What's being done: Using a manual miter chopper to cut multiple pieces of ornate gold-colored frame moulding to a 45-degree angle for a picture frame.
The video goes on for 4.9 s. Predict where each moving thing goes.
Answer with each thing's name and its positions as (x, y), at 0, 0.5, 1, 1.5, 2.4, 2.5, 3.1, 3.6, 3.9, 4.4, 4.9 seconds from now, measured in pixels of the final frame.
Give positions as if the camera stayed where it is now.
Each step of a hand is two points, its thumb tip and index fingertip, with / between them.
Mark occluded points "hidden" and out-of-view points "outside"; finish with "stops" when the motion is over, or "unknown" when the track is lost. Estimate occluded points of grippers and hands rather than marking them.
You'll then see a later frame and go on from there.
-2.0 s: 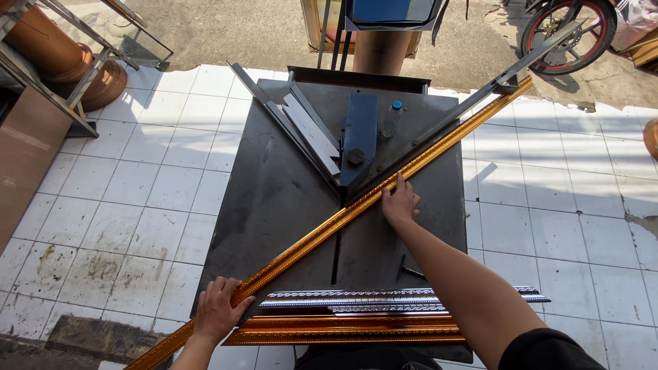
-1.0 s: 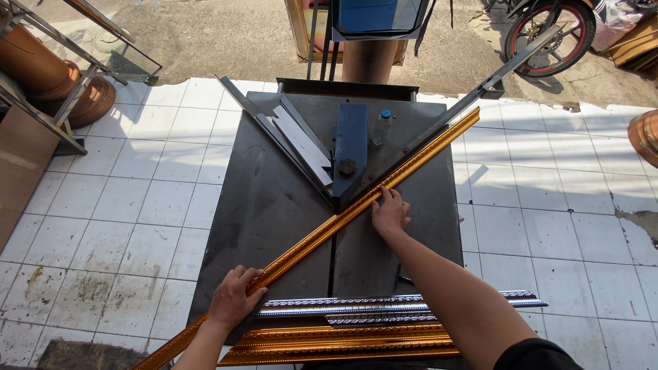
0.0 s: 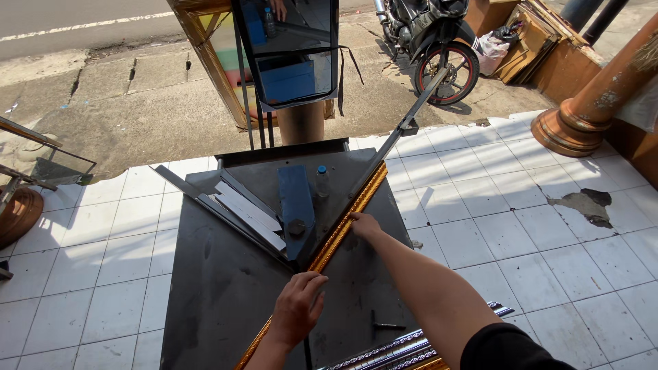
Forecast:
long gold frame moulding: (295, 293) (284, 311) (245, 345) (164, 280) (202, 221) (204, 220) (207, 218) (203, 212) (202, 214) stops
left hand: (324, 293)/(327, 279) (268, 350)/(266, 323) outside/(232, 345) (164, 287)/(171, 268) (235, 247)/(219, 238) (237, 247)/(219, 239) (273, 268)/(252, 248) (255, 252)/(235, 234) (264, 256)/(246, 244) (253, 250)/(238, 238) (268, 264)/(238, 239)
right hand: (356, 223)/(350, 214) (351, 234)/(349, 217) (363, 248)/(363, 235) (355, 307)/(364, 299) (304, 313)/(314, 298) (303, 309)/(313, 295) (336, 273)/(337, 255) (333, 273)/(341, 256) (334, 273)/(342, 258) (333, 273)/(342, 258) (331, 273)/(337, 255)

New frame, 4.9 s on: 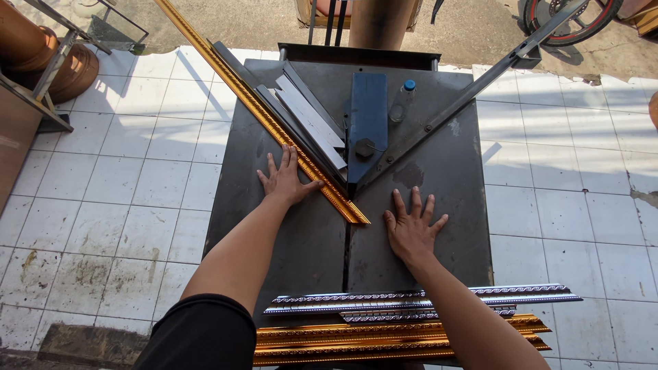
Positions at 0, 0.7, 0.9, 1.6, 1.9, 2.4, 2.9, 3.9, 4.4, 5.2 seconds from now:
long gold frame moulding: (257, 109) (260, 113) (261, 114) (262, 97) (260, 109) (257, 112) (258, 111) (255, 104) (251, 115) (251, 173)
small triangular gold offcut: hidden hidden hidden (359, 207) (357, 214) hidden hidden hidden hidden (418, 216)
left hand: (321, 183)/(294, 148) (324, 184)/(294, 149) (324, 183)/(294, 148) (326, 172)/(295, 138) (324, 180)/(293, 146) (325, 182)/(294, 146) (324, 182)/(294, 147) (323, 179)/(292, 145) (312, 216)/(311, 178) (273, 177)/(276, 171)
right hand: (386, 210)/(396, 193) (387, 212)/(396, 193) (386, 211)/(396, 192) (388, 199)/(398, 181) (361, 203)/(374, 199) (396, 198)/(402, 184) (396, 202)/(400, 184) (390, 205)/(393, 184) (381, 224)/(389, 207) (452, 250)/(456, 238)

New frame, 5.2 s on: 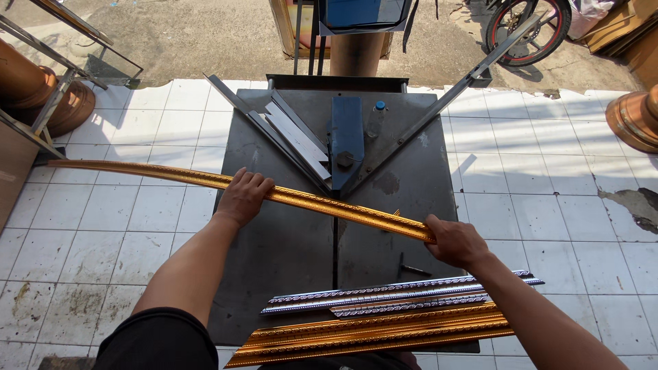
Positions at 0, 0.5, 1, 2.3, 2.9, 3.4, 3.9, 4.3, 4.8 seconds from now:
long gold frame moulding: (247, 187) (274, 238) (315, 242) (346, 208) (326, 229) (323, 231) (330, 224) stops
left hand: (266, 191)/(269, 186) (287, 243)/(282, 229) (326, 247)/(318, 232) (370, 199)/(364, 192) (315, 252)/(307, 237) (315, 248)/(311, 236) (323, 242)/(319, 229) (323, 241)/(320, 234) (323, 242)/(320, 234)
right hand: (426, 244)/(429, 233) (409, 203)/(403, 181) (370, 194)/(386, 178) (422, 127)/(434, 124) (387, 175)/(400, 165) (386, 170)/(397, 160) (389, 168)/(405, 152) (387, 171)/(404, 155) (348, 208)/(375, 181)

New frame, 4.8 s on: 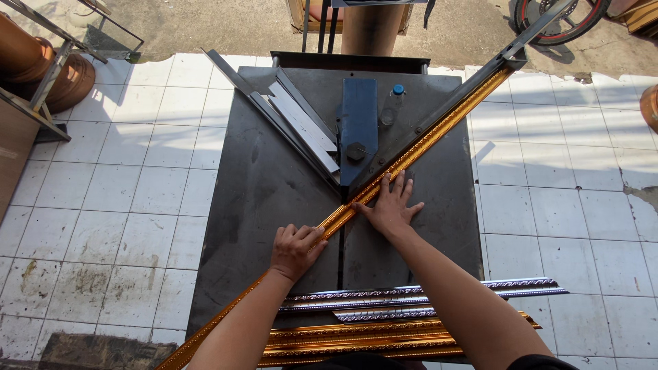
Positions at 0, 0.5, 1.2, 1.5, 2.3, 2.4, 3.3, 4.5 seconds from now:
long gold frame moulding: (337, 221) (334, 222) (337, 214) (333, 193) (334, 220) (251, 297) (143, 286) (268, 271)
mitred gold moulding piece: hidden hidden hidden hidden hidden (432, 140) (448, 187) (388, 287)
left hand: (326, 240)/(323, 232) (317, 239)/(321, 234) (316, 248)/(324, 229) (319, 223)/(325, 209) (314, 254)/(324, 230) (309, 257)/(320, 226) (287, 246)/(318, 212) (370, 272)/(388, 254)
right hand: (355, 204)/(387, 175) (371, 194)/(386, 175) (365, 195)/(387, 174) (365, 174)/(387, 154) (365, 199)/(387, 177) (367, 198)/(388, 177) (353, 235)/(340, 226) (393, 270)/(386, 251)

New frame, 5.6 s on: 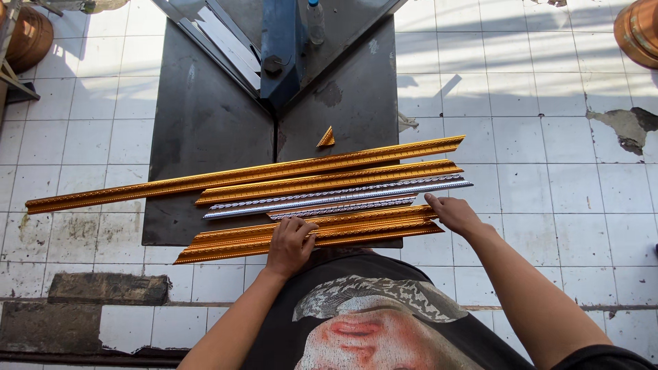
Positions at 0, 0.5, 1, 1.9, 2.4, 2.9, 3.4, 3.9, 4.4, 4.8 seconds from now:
long gold frame moulding: (252, 174) (252, 174) (252, 174) (252, 174) (252, 174) (240, 175) (220, 149) (157, 81) (165, 45) (167, 31)
mitred gold moulding piece: (317, 225) (327, 191) (364, 145) (325, 215) (315, 226) stops
small triangular gold offcut: (327, 138) (327, 138) (327, 138) (327, 138) (327, 138) (327, 138) (327, 138) (327, 138) (327, 138) (321, 155)
left hand: (314, 236)/(316, 229) (237, 208)/(244, 216) (285, 148)/(285, 148) (211, 222)/(222, 240) (194, 253)/(188, 273) (194, 231)/(172, 245) (202, 175)/(202, 172) (219, 113)/(207, 110) (249, 125)/(230, 101) (238, 100)/(221, 81)
right hand: (428, 191)/(433, 206) (465, 153)/(455, 182) (504, 119)/(490, 140) (446, 179)/(441, 198) (464, 191)/(449, 201) (356, 158)/(356, 144) (318, 141)/(331, 140) (259, 149)/(282, 150) (270, 132)/(276, 133) (307, 136)/(309, 137)

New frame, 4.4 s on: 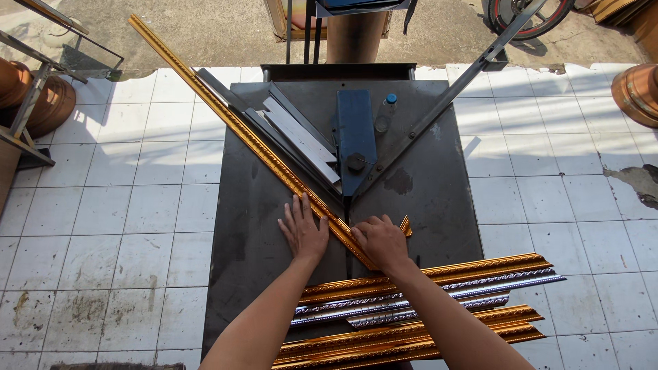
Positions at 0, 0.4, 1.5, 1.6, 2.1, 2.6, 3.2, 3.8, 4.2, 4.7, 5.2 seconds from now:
long gold frame moulding: (259, 150) (252, 128) (254, 130) (255, 130) (257, 132) (262, 131) (265, 112) (250, 128) (233, 164) (210, 189) (216, 285)
small triangular gold offcut: (405, 227) (401, 248) (406, 249) stops
small triangular gold offcut: hidden hidden hidden hidden hidden hidden (357, 210) (381, 222) (426, 205) (426, 205) hidden
left hand: (325, 219)/(305, 194) (308, 190)/(290, 170) (321, 198)/(291, 168) (321, 198)/(291, 168) (324, 200)/(293, 169) (322, 196)/(293, 166) (322, 177)/(293, 150) (320, 208)/(298, 169) (344, 230)/(312, 201) (282, 218)/(273, 195) (291, 252)/(294, 242)
right hand: (354, 230)/(356, 228) (392, 232)/(393, 232) (380, 211)/(386, 190) (380, 212)/(386, 190) (380, 211)/(386, 190) (379, 209)/(387, 187) (378, 190)/(384, 169) (385, 225)/(385, 216) (360, 239)/(361, 221) (375, 232)/(377, 219) (401, 215)/(404, 199)

